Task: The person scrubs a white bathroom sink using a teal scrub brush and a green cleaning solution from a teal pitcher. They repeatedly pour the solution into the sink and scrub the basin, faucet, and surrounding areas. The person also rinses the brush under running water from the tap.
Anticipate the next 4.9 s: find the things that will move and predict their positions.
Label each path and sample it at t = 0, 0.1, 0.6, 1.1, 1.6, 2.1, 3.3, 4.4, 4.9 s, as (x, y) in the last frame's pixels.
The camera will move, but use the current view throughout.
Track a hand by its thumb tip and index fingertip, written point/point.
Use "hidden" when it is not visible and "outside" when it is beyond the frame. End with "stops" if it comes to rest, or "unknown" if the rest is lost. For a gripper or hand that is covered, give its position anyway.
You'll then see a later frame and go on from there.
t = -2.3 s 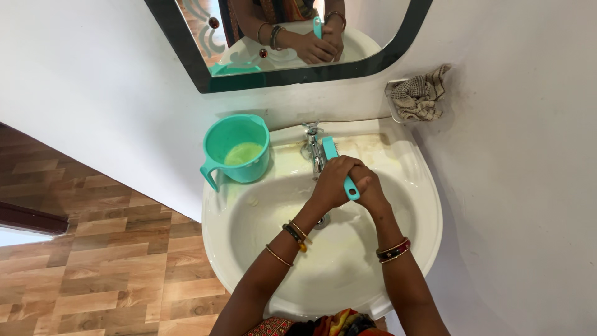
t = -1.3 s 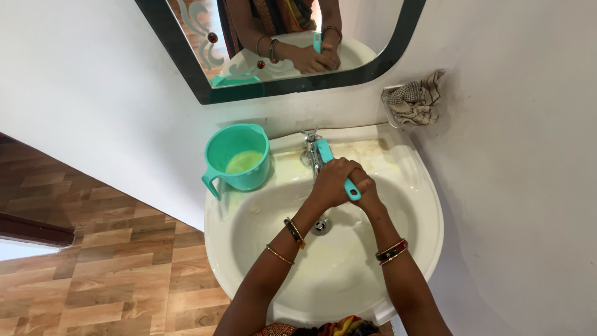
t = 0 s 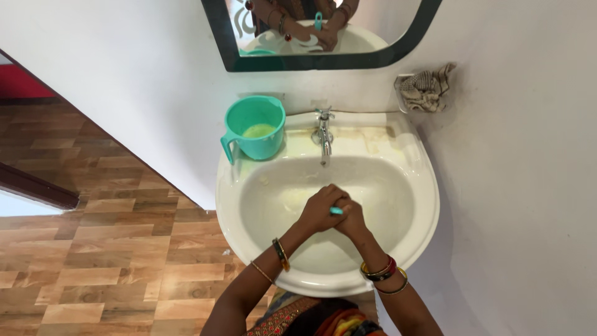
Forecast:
teal scrub brush: (334, 209) (329, 216) (325, 207) (315, 226) (316, 236) (338, 229) (341, 244) (354, 229) (349, 226)
left hand: (348, 211)/(346, 200) (343, 215)/(341, 206) (343, 215)/(339, 207) (338, 238)/(330, 223) (341, 248)/(331, 232) (367, 236)/(355, 226) (370, 260)/(357, 235) (330, 263)/(326, 239) (279, 224)/(275, 208)
right hand: (327, 213)/(331, 209) (325, 221)/(327, 213) (325, 221)/(326, 210) (319, 232)/(320, 222) (320, 244)/(319, 230) (344, 239)/(341, 225) (345, 253)/(344, 243) (349, 241)/(347, 233) (336, 239)/(338, 229)

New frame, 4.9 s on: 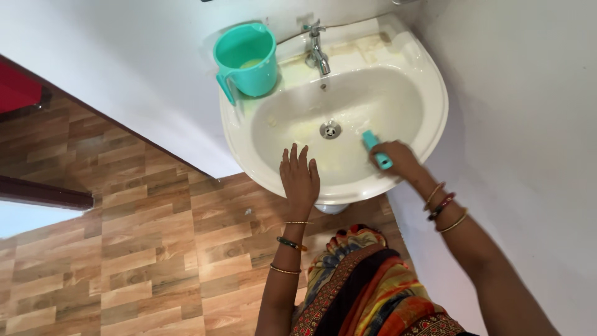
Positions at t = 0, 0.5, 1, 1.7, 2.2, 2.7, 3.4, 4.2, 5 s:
teal scrub brush: (378, 150) (374, 140) (366, 153) (360, 154) (339, 159) (344, 154) (336, 145) (386, 126) (405, 118)
left hand: (313, 161)/(305, 147) (303, 159)/(297, 147) (307, 160)/(303, 150) (310, 161)/(307, 151) (309, 164)/(306, 152) (310, 161)/(308, 153) (316, 164)/(311, 154) (277, 170)/(267, 154) (283, 158)/(279, 146)
right hand: (369, 165)/(367, 157) (358, 154)/(370, 146) (350, 165)/(351, 164) (354, 162)/(359, 156) (334, 163)/(329, 160) (358, 159)/(339, 146) (331, 149)/(318, 145) (377, 134)/(375, 132) (386, 141)/(390, 137)

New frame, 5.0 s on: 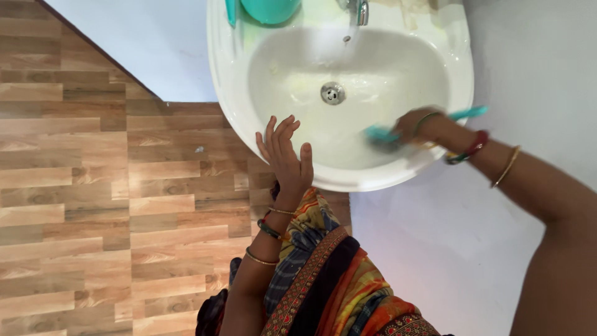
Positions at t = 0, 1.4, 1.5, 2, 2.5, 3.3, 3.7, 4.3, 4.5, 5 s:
teal scrub brush: (424, 123) (376, 168) (410, 181) (343, 185) (377, 212) (323, 104) (306, 92) (308, 71) (311, 92) (318, 91)
teal plastic pitcher: (269, 6) (269, 6) (269, 6) (269, 6) (279, 3) outside outside outside outside outside
left hand: (306, 142)/(297, 123) (252, 137)/(241, 109) (231, 111)/(221, 86) (253, 22)/(230, 2) (255, 12)/outside outside outside (192, 4)/outside (196, 0)/outside (220, 13)/outside
right hand: (399, 141)/(400, 137) (354, 175)/(337, 163) (385, 188)/(368, 175) (327, 184)/(306, 175) (359, 214)/(335, 199) (310, 94)/(297, 80) (290, 86)/(283, 71) (295, 67)/(296, 60) (296, 87)/(286, 72) (301, 81)/(290, 64)

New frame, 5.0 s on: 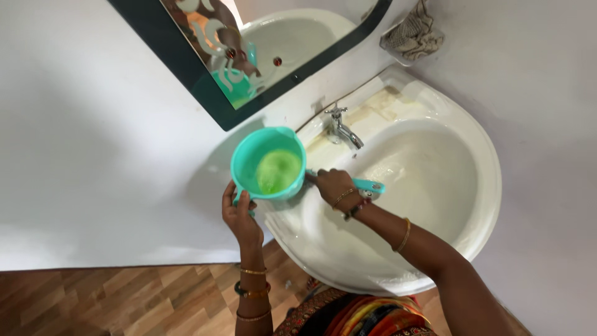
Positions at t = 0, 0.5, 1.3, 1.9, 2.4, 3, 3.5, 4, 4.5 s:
teal scrub brush: (341, 181) (366, 190) (378, 167) (353, 194) (360, 184) (375, 156) (406, 135) (424, 131) (381, 178)
teal plastic pitcher: (269, 163) (289, 156) (300, 154) stops
left hand: (246, 191)/(236, 180) (269, 179)/(255, 170) (276, 205)/(261, 197) (279, 198)/(270, 190) (279, 197)/(269, 190) (279, 198)/(270, 192) (275, 196)/(267, 190) (275, 193)/(267, 188) (279, 187)/(270, 183)
right hand: (324, 182)/(307, 176) (357, 186)/(344, 182) (368, 174)/(354, 178) (341, 198)/(333, 195) (346, 194)/(339, 189) (367, 163)/(354, 168) (389, 140)/(380, 146) (408, 135)/(398, 139) (367, 182)/(359, 180)

